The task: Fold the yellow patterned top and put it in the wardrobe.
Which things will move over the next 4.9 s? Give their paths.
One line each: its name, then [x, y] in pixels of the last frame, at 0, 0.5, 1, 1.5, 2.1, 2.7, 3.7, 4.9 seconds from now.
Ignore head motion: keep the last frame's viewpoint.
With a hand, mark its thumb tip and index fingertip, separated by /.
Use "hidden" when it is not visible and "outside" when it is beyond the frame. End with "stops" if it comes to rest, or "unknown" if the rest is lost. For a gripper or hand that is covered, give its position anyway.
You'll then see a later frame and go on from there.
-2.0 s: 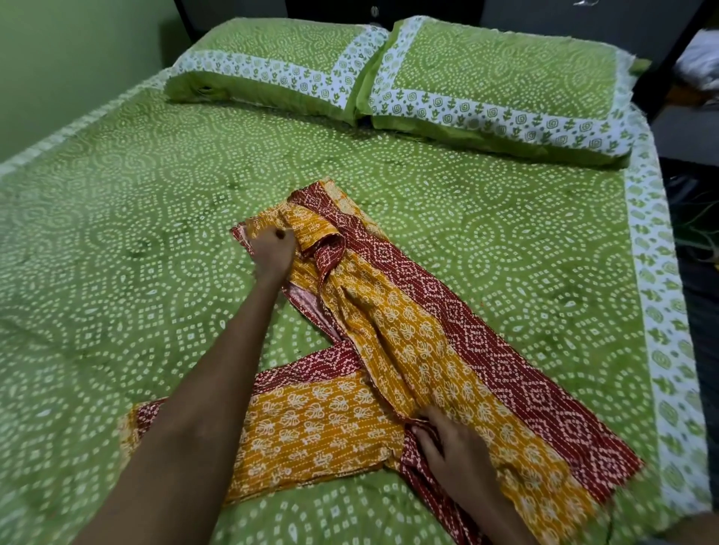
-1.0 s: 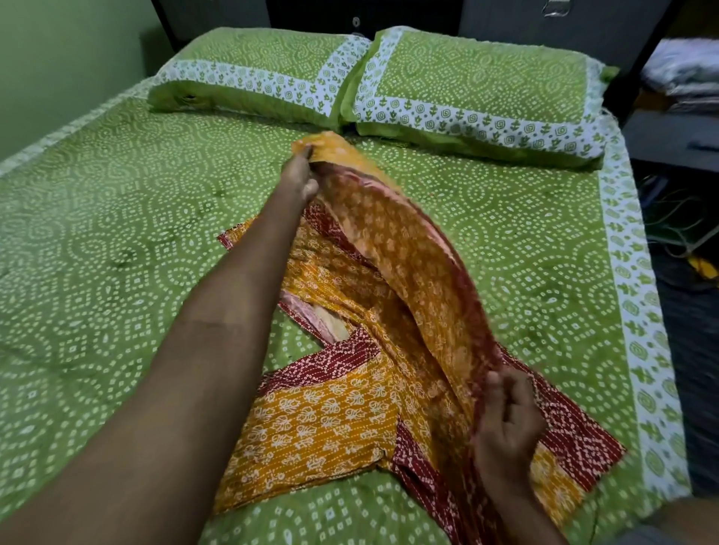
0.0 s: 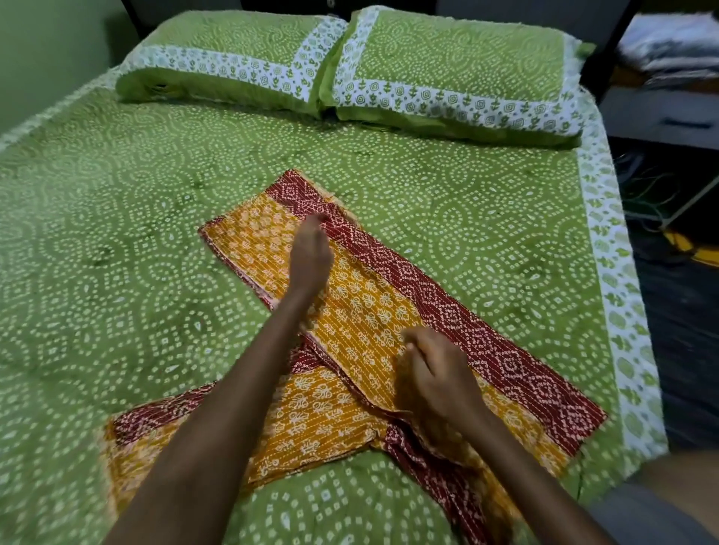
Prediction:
yellow and maroon patterned top: [365, 324] [374, 316] [363, 321] [360, 322] [384, 329] [417, 369] [433, 386] [404, 369]
left hand: [314, 231]/[314, 210] [350, 227]/[344, 208] [304, 173]/[287, 176] [324, 158]/[301, 147] [460, 385]/[438, 343] [514, 535]/[497, 544] outside [399, 435]/[383, 424]
right hand: [402, 349]/[392, 332] [412, 332]/[436, 301] [411, 334]/[435, 308] [412, 332]/[435, 303] [468, 361]/[482, 326] [589, 394]/[597, 390] [582, 416]/[586, 411] outside

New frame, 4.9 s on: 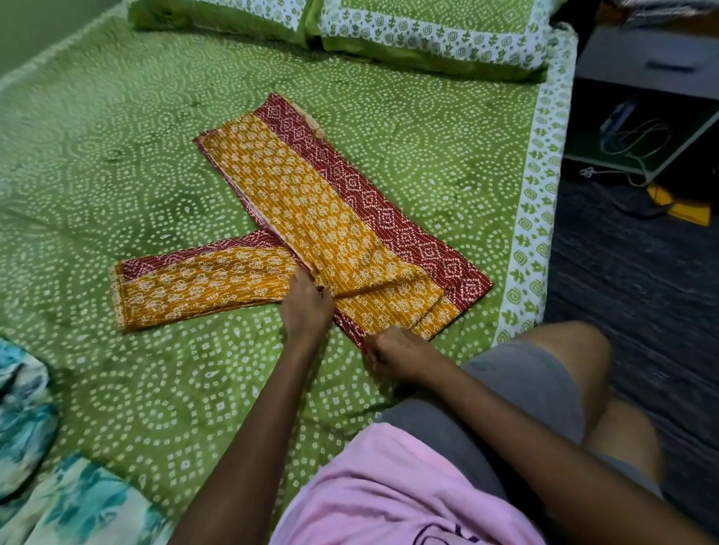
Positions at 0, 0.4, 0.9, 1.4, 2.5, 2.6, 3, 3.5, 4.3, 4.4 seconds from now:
yellow and maroon patterned top: [328, 230] [330, 233] [327, 229] [326, 230] [314, 220] [327, 225] [331, 223] stops
left hand: [326, 286]/[316, 280] [409, 304]/[383, 271] [324, 305]/[290, 273] [145, 279]/[122, 300] [293, 253]/[255, 222] [336, 288]/[300, 252] [319, 266]/[317, 263] [292, 224]/[288, 216] [281, 216]/[282, 222] [277, 217]/[277, 222]
right hand: [375, 364]/[372, 359] [417, 284]/[416, 293] [391, 282]/[404, 252] [284, 279]/[300, 246] [348, 183]/[345, 185] [377, 209]/[382, 215] [399, 215]/[394, 221] [338, 254]/[337, 262] [327, 268]/[334, 275] [331, 276]/[337, 281]

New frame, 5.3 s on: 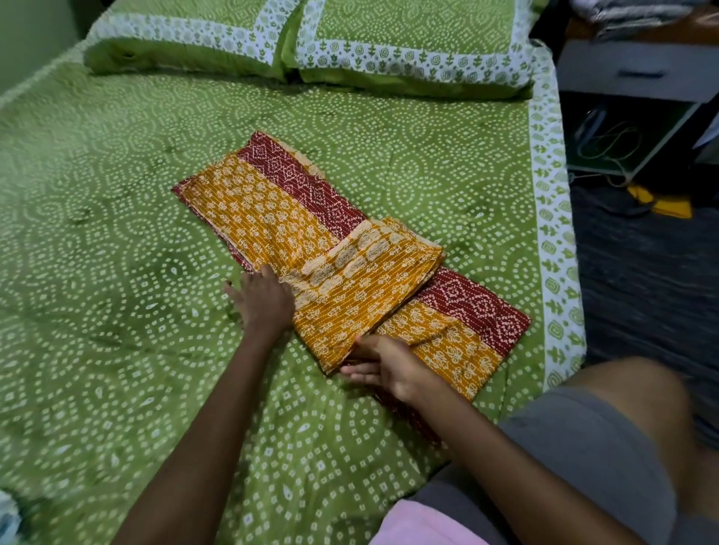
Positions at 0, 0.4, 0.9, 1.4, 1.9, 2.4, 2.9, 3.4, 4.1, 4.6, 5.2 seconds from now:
yellow and maroon patterned top: [339, 275] [343, 273] [341, 271] [340, 273] [342, 273] [342, 272] [345, 272] [351, 278] [312, 248] [309, 244] [302, 317]
left hand: [279, 278]/[267, 274] [379, 295]/[343, 260] [374, 295]/[325, 259] [402, 272]/[380, 241] [347, 230]/[350, 226] [381, 247]/[379, 221] [425, 332]/[402, 295] [448, 438]/[440, 377] [306, 293]/[300, 312] [359, 321]/[301, 335] [249, 430]/[219, 417]
right hand: [354, 340]/[352, 345] [385, 258]/[387, 271] [403, 243]/[408, 248] [412, 250]/[426, 241] [388, 281]/[375, 259] [396, 292]/[392, 263] [425, 313]/[440, 271] [520, 345]/[496, 303] [379, 224]/[387, 235] [400, 253]/[411, 263] [387, 355]/[397, 356]

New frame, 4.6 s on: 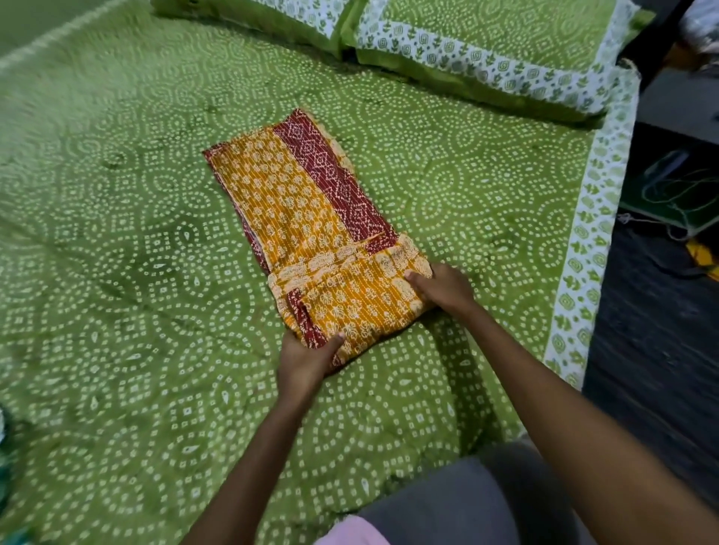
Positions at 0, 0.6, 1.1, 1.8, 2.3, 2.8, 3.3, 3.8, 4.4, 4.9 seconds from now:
yellow and maroon patterned top: [317, 242] [288, 318] [288, 317] [288, 307] [291, 309] [295, 309] [300, 284] stops
left hand: [345, 333]/[289, 330] [212, 414]/[189, 394] [214, 373]/[208, 365] [277, 387]/[277, 339] [220, 381]/[242, 348] [213, 388]/[244, 341] [230, 316]/[244, 323] [228, 317]/[215, 314] [257, 379]/[238, 371] [231, 353]/[228, 352]
right hand: [407, 271]/[417, 282] [364, 375]/[374, 379] [366, 351]/[366, 354] [288, 371]/[304, 331] [353, 370]/[359, 328] [362, 398]/[356, 348] [364, 311]/[360, 310] [376, 316]/[390, 308] [373, 326]/[385, 320] [384, 304]/[393, 301]

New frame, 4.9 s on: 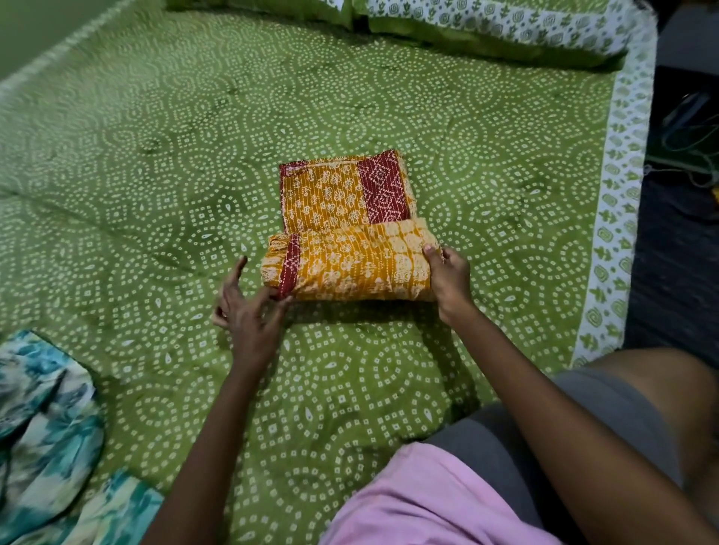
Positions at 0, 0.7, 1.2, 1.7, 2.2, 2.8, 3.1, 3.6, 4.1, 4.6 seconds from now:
left hand: [289, 303]/[286, 304] [298, 259]/[281, 274] [290, 261]/[278, 272] [278, 259]/[282, 283] [270, 235]/[266, 242] [350, 256]/[336, 227] [322, 271]/[306, 241] [312, 329]/[303, 268] [305, 252]/[312, 243] [298, 246]/[286, 241]
right hand: [427, 249]/[433, 249] [418, 246]/[420, 265] [418, 237]/[420, 262] [418, 244]/[423, 265] [426, 233]/[432, 240] [363, 254]/[371, 225] [387, 281]/[407, 242] [417, 325]/[407, 274] [423, 269]/[402, 243] [420, 232]/[425, 236]

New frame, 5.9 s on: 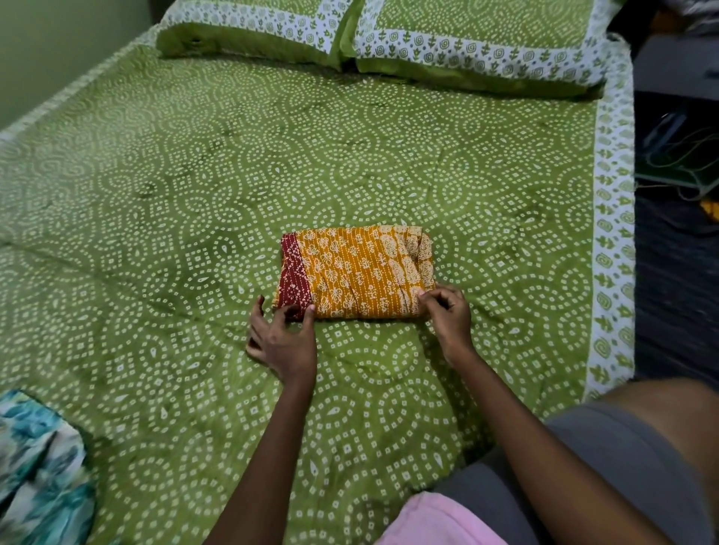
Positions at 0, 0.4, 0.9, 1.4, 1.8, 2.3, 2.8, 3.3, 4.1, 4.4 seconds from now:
left hand: [314, 307]/[295, 309] [295, 315]/[279, 301] [295, 274]/[289, 286] [286, 286]/[287, 298] [299, 330]/[286, 323] [304, 315]/[281, 306] [308, 311]/[296, 306] [278, 317]/[277, 313] [264, 296]/[267, 304] [284, 278]/[280, 283]
right hand: [421, 293]/[423, 298] [429, 298]/[431, 299] [412, 246]/[413, 256] [425, 267]/[427, 286] [423, 307]/[423, 312] [427, 310]/[427, 306] [425, 310]/[428, 306] [422, 305]/[420, 313] [421, 282]/[419, 297] [419, 273]/[418, 291]

